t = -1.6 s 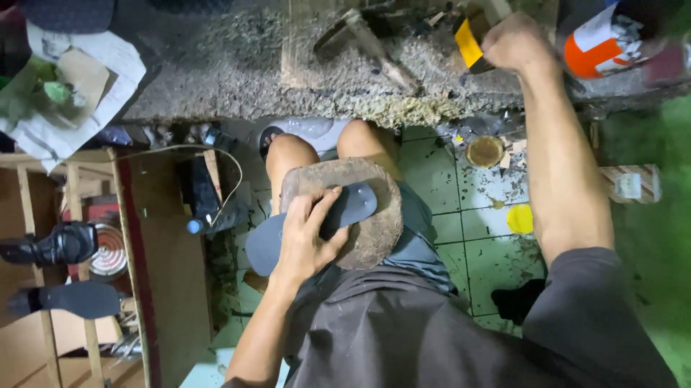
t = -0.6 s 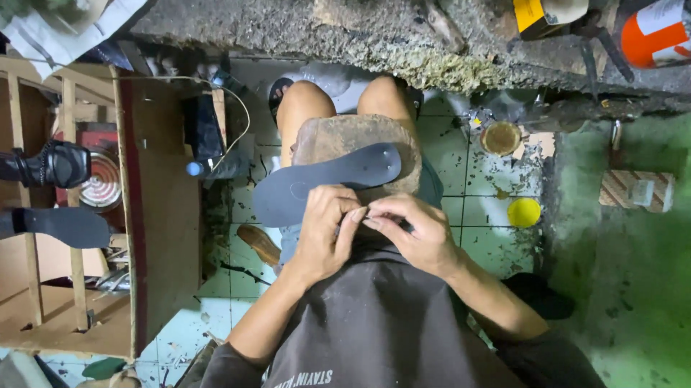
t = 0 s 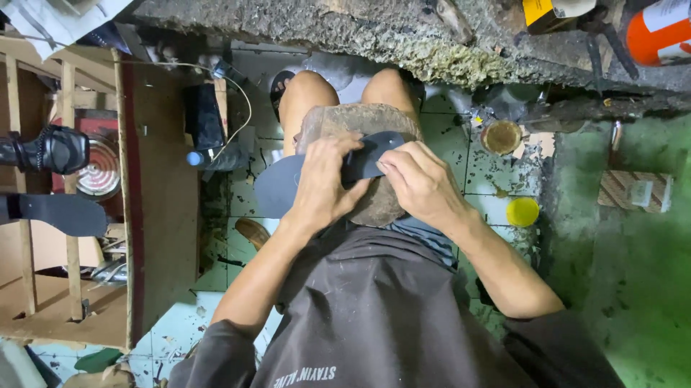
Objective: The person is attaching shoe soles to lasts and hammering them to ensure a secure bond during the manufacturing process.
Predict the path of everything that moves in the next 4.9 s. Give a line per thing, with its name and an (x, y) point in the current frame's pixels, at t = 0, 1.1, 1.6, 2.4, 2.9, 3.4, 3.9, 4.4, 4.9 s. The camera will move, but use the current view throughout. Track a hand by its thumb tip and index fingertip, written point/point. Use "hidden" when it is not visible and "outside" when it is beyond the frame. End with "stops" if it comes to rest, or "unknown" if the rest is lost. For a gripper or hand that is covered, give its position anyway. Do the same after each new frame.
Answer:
hammer with wooden handle: (451, 17) (436, 11) (416, 198) (430, 65) (455, 7) stops
left hand: (369, 179)/(361, 145) (362, 168)/(342, 125) (361, 169)/(343, 122) (362, 164)/(343, 125) (362, 170)/(344, 129) (367, 176)/(359, 132) (385, 185)/(376, 153) (367, 193)/(371, 201) (375, 180)/(362, 141)
right hand: (384, 162)/(379, 162) (430, 36)/(430, 36) (432, 226)/(439, 220) (435, 91)/(443, 83) outside outside (427, 127)/(419, 119) (374, 202)/(372, 191) (383, 149)/(379, 144)

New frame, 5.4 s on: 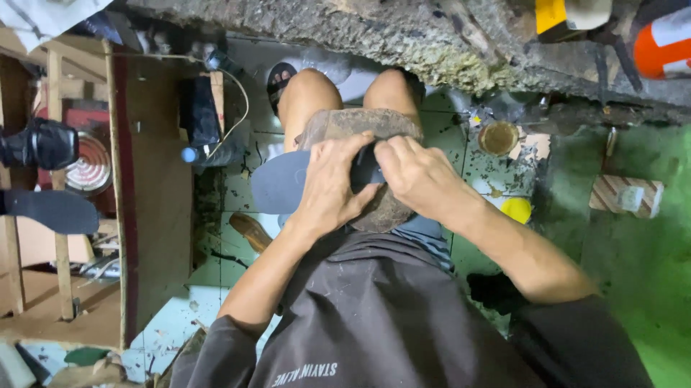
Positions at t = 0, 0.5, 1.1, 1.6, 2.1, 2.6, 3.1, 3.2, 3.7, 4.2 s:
dark grey sandal with flat insole: (327, 176) (330, 177) (327, 181) (333, 178) (329, 183) (324, 185) (319, 170) (325, 174) (358, 124) (366, 18)
hammer with wooden handle: (471, 30) (471, 30) (496, 211) (441, 209) (423, 150) (471, 11) stops
left hand: (375, 185)/(368, 137) (369, 186)/(357, 134) (366, 184)/(343, 127) (367, 185)/(344, 126) (365, 184)/(342, 124) (365, 191)/(357, 143) (363, 189)/(359, 134) (363, 190)/(362, 131) (392, 190)/(337, 133) (379, 136)/(353, 113)
right hand: (393, 158)/(382, 155) (397, 142)/(393, 141) (454, 192)/(456, 185) (438, 242)/(442, 243) (418, 175)/(433, 192) (401, 124)/(408, 85) (370, 158)/(377, 145) (374, 152)/(381, 148) (409, 163)/(417, 140) (424, 147)/(427, 145)

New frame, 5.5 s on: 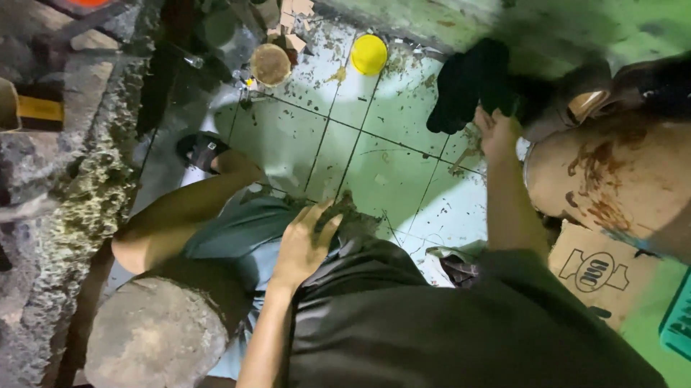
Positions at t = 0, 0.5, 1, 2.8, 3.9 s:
dark grey sandal with flat insole: hidden hidden (453, 102) outside outside
left hand: (339, 219)/(335, 201) (331, 226)/(328, 210) (322, 233)/(319, 216) outside (136, 369)/(77, 372)
right hand: (480, 121)/(480, 118) (478, 122)/(478, 122) (451, 134)/(445, 137) outside (24, 111)/(26, 104)

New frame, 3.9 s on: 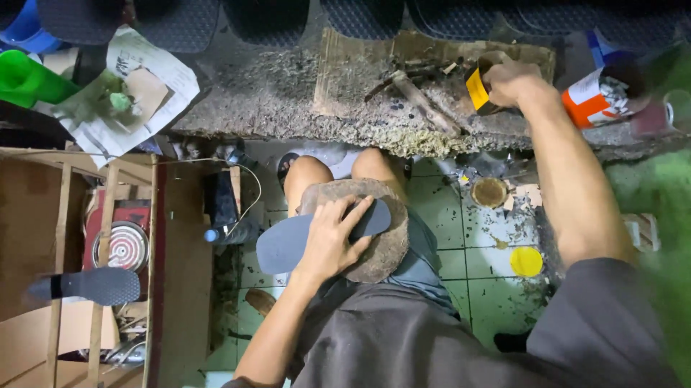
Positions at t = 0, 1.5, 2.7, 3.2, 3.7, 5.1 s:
hammer with wooden handle: (419, 99) (419, 99) (416, 214) (511, 297) (387, 222) (403, 105)
left hand: (369, 234)/(368, 197) (360, 237)/(354, 197) (354, 241)/(345, 200) (352, 241)/(345, 200) (353, 237)/(346, 196) (366, 244)/(350, 202)
right hand: (494, 93)/(490, 88) (377, 215)/(374, 214) (424, 228)/(425, 233) (426, 272)/(422, 281) (396, 239)/(405, 239) (493, 87)/(491, 81)

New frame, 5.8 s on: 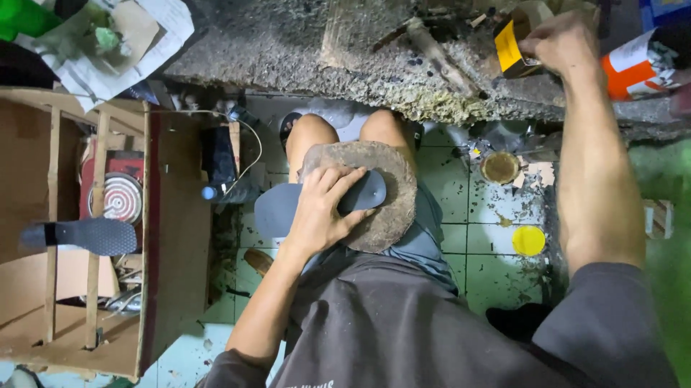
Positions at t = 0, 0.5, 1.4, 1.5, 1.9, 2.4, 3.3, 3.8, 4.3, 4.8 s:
dark grey sandal with flat insole: (320, 203) (322, 198) (320, 196) (321, 195) (320, 196) (316, 194) (318, 191) (331, 188) (319, 191) (328, 184)
hammer with wooden handle: (436, 52) (436, 52) (436, 52) (436, 52) (436, 52) (406, 143) (393, 206) (423, 24) (417, 50) (417, 50)
left hand: (371, 209)/(364, 168) (371, 208)/(364, 165) (363, 208)/(360, 165) (363, 208)/(361, 164) (362, 208)/(356, 164) (360, 209)/(355, 166) (367, 203)/(358, 160) (400, 180)/(372, 146) (379, 155)/(369, 150) (360, 184)/(360, 147)
right hand: (521, 42)/(524, 37) (523, 42)/(522, 38) (381, 172)/(376, 169) (381, 174)/(373, 168) (387, 149)/(385, 143) (439, 168)/(443, 155) (421, 247)/(430, 234) (419, 42)/(439, 55) (532, 59)/(526, 54) (551, 10)/(559, 8)

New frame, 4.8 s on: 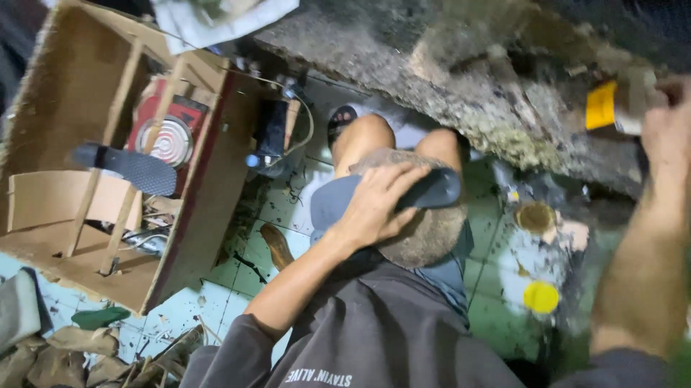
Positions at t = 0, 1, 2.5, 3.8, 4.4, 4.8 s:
dark grey sandal with flat insole: (384, 196) (384, 196) (371, 202) (375, 202) (381, 196) (380, 202)
hammer with wooden handle: (516, 92) (516, 92) (512, 97) (468, 154) (514, 85) (514, 85)
left hand: (415, 205)/(426, 169) (416, 234)/(417, 241) (403, 212)/(397, 170) (403, 214)/(400, 165) (413, 197)/(406, 164) (410, 217)/(415, 174)
right hand: (647, 83)/(655, 83) (423, 237)/(421, 234) (506, 127)/(506, 115) (459, 185)/(476, 178) (614, 105)/(622, 100) (616, 102)/(619, 100)

